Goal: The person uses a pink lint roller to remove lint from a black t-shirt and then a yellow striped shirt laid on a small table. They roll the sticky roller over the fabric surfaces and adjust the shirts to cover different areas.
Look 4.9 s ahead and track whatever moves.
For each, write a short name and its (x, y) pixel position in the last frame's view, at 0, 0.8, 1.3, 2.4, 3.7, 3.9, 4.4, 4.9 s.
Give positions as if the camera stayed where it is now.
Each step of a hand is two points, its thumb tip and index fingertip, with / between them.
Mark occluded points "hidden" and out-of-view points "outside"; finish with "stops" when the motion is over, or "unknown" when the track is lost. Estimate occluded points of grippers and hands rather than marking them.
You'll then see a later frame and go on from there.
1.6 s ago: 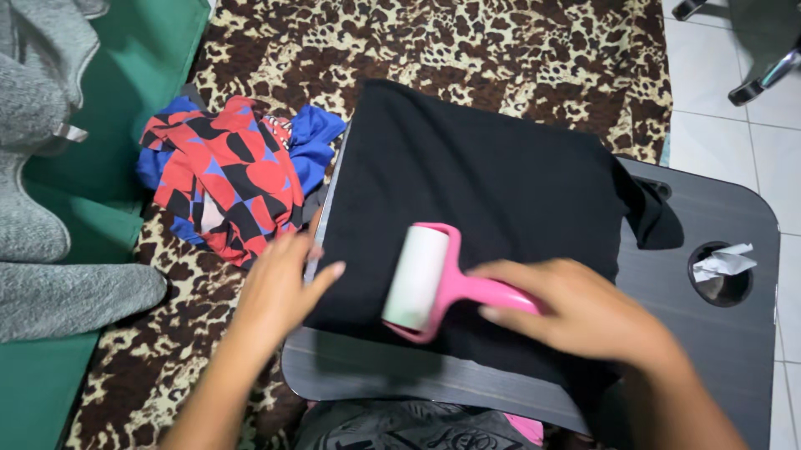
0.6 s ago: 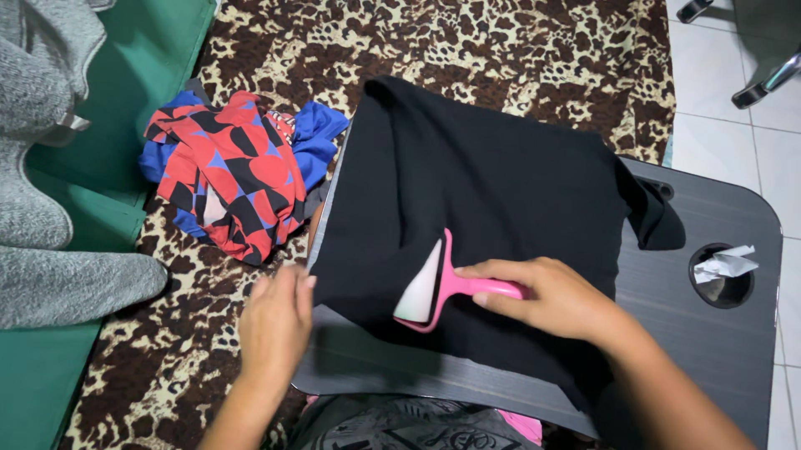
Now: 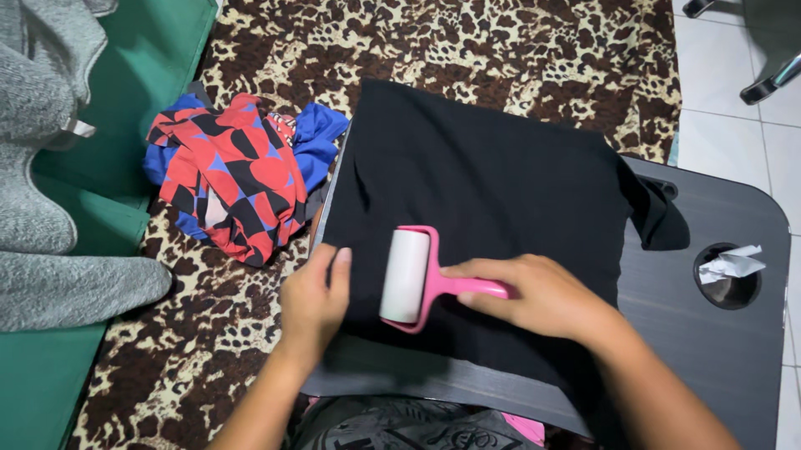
pink lint roller: (423, 279) (601, 324) (652, 272) (485, 245) (571, 292) (608, 303) (620, 258) (400, 184)
black t-shirt: (486, 225) (476, 233) (476, 243) (460, 256) (465, 252) (464, 252) (462, 251) (453, 262)
left hand: (344, 250)/(338, 264) (317, 262)/(307, 276) (331, 269)/(312, 275) (329, 244)/(313, 238) (296, 229)/(292, 238) (299, 229)/(294, 239) (332, 204)/(322, 214) (350, 174)/(332, 173)
right hand: (466, 300)/(444, 273) (660, 357)/(641, 331) (680, 325)/(675, 299) (520, 298)/(517, 271) (619, 311)/(614, 302) (671, 329)/(663, 315) (699, 294)/(687, 273) (440, 205)/(433, 191)

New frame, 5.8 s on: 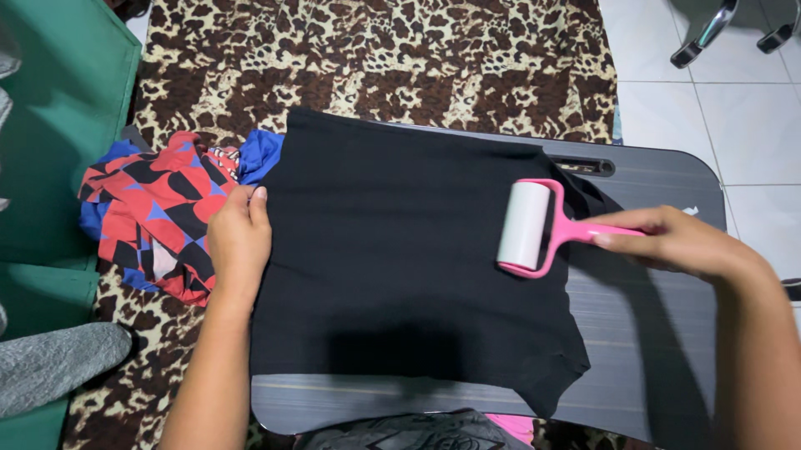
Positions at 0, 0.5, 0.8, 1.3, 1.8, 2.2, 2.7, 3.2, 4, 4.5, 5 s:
pink lint roller: (542, 228) (659, 237) (438, 167) (401, 177) (547, 204) (611, 229) (731, 274) (782, 274) (657, 260) (657, 256) (639, 259)
black t-shirt: (419, 254) (420, 259) (427, 264) (421, 270) (406, 268) (400, 274) (405, 278) (423, 268) (433, 274) (425, 268) (410, 282)
left hand: (261, 190)/(258, 198) (278, 186)/(274, 196) (320, 162)/(316, 166) (292, 148)/(284, 156) (269, 138)/(264, 148) (269, 147)/(264, 158) (306, 171)/(297, 168) (316, 207)/(289, 194) (332, 259)/(311, 257) (427, 282)/(410, 227) (490, 264)/(508, 217)
right hand: (599, 243)/(593, 233) (702, 229)/(691, 221) (496, 178)/(482, 164) (448, 179)/(434, 175) (600, 216)/(588, 211) (671, 245)/(663, 243) (775, 328)/(750, 313) (744, 332)/(719, 337) (621, 320)/(621, 310) (618, 316)/(617, 307) (607, 323)/(605, 312)

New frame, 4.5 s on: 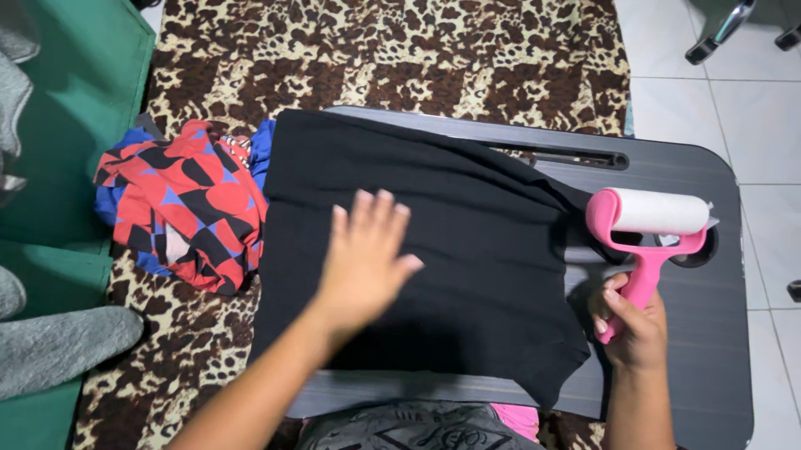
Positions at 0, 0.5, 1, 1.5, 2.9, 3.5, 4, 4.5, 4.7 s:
pink lint roller: (652, 234) (634, 237) (628, 238) (627, 235) (651, 239) (555, 234) (553, 236) (608, 301) (619, 325)
black t-shirt: (419, 250) (404, 265) (403, 261) (397, 247) (273, 222) (162, 240) stops
left hand: (418, 260)/(402, 204) (482, 242)/(501, 195) (485, 147)/(475, 139) (488, 245)/(496, 188) (99, 153)/(103, 168) (312, 195)/(303, 184) (531, 325)/(535, 302) (570, 389)/(570, 380) (571, 410)/(571, 399)
right hand: (612, 295)/(611, 286) (600, 301)/(599, 291) (594, 302)/(594, 293) (594, 302)/(593, 293) (611, 293)/(612, 296) (534, 284)/(537, 281) (546, 298)/(542, 275) outside outside

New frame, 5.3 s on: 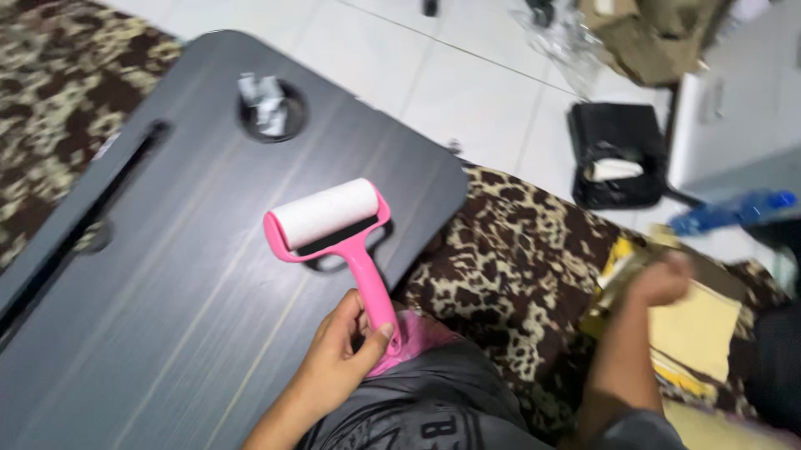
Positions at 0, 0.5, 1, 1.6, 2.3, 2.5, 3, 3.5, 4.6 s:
pink lint roller: (335, 233) (75, 329) (144, 291) (226, 156) (274, 157) (274, 155) (281, 161) (228, 270) outside
yellow shirt with brown stripes: (682, 315) (278, 59) (40, 285) (96, 310) (126, 391) (150, 368) (127, 399) outside outside
left hand: (388, 329)/(386, 314) (225, 423)/(219, 381) (237, 389)/(227, 368) (28, 305)/outside (157, 354)/(88, 345) (157, 349)/(128, 340) outside/(94, 362) outside outside
right hand: (679, 249)/(679, 243) (380, 171)/(358, 165) (187, 363)/(177, 354) (217, 236)/(207, 197) (265, 235)/(259, 216) (268, 232)/(265, 217) (273, 240)/(267, 225) (283, 310)/(266, 305) outside

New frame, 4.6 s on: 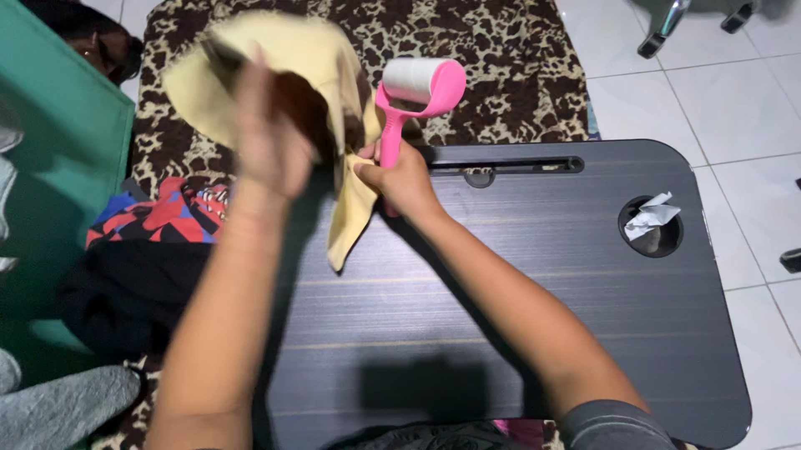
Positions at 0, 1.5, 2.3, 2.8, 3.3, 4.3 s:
pink lint roller: (413, 98) (478, 57) (459, 52) (492, 28) (447, 29) outside
yellow shirt with brown stripes: (300, 87) (261, 90) (248, 97) (270, 93) (272, 103) (408, 42)
left hand: (292, 86)/(304, 75) outside outside outside outside outside
right hand: (359, 172)/(368, 162) (411, 109)/(420, 100) (367, 78)/(370, 80) (402, 63)/(412, 70) (361, 75)/(367, 72) outside

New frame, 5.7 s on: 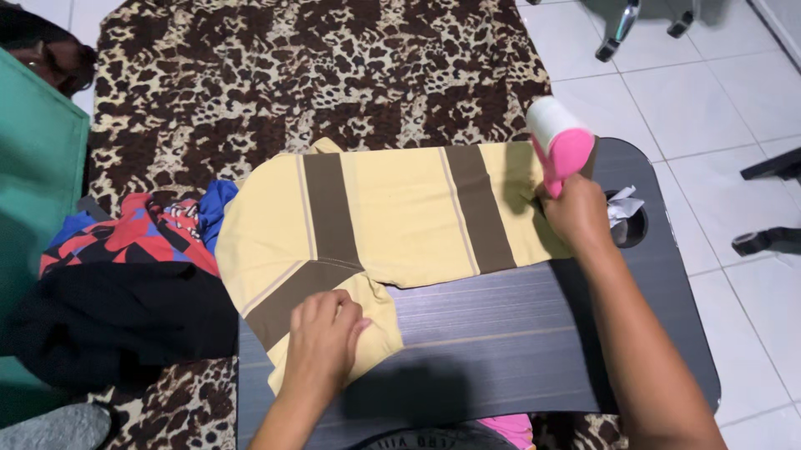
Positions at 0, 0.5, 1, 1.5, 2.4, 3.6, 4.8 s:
pink lint roller: (558, 143) (757, 310) (603, 164) (247, 238) (304, 268) (430, 332) (317, 280)
yellow shirt with brown stripes: (394, 225) (446, 233) (440, 231) (417, 222) (410, 206) (417, 211) (417, 211)
left hand: (371, 325)/(357, 307) (402, 344)/(391, 324) (400, 368)/(387, 363) (311, 354)/(289, 344) (239, 224)/(229, 239) (331, 378)/(323, 363) (245, 313)/(242, 306)
right hand: (542, 191)/(551, 187) (731, 283)/(743, 299) (563, 238)/(578, 216) (266, 257)/(280, 233) (329, 298)/(335, 259) (467, 369)/(463, 320) (345, 316)/(323, 280)

